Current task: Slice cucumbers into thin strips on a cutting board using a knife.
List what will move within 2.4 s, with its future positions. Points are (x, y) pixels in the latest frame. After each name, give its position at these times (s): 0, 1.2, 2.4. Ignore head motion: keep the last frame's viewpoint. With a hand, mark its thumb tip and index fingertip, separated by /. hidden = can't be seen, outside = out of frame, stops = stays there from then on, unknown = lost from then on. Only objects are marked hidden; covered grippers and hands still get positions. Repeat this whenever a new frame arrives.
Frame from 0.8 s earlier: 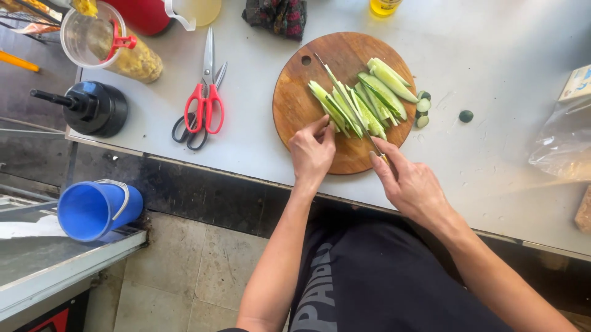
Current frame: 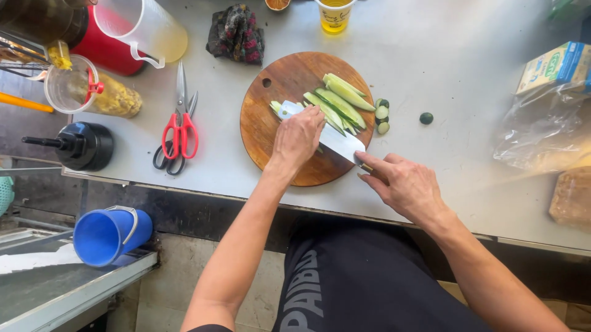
kitchen knife with wooden handle: (344, 146) (309, 155) (275, 210)
bunch of cucumber strips: (325, 111) (270, 98) (262, 96)
left hand: (323, 122)/(324, 113) (270, 56)/(272, 30) (243, 132)/(291, 69)
right hand: (364, 175)/(359, 156) (301, 190)/(311, 171) (281, 243)/(273, 225)

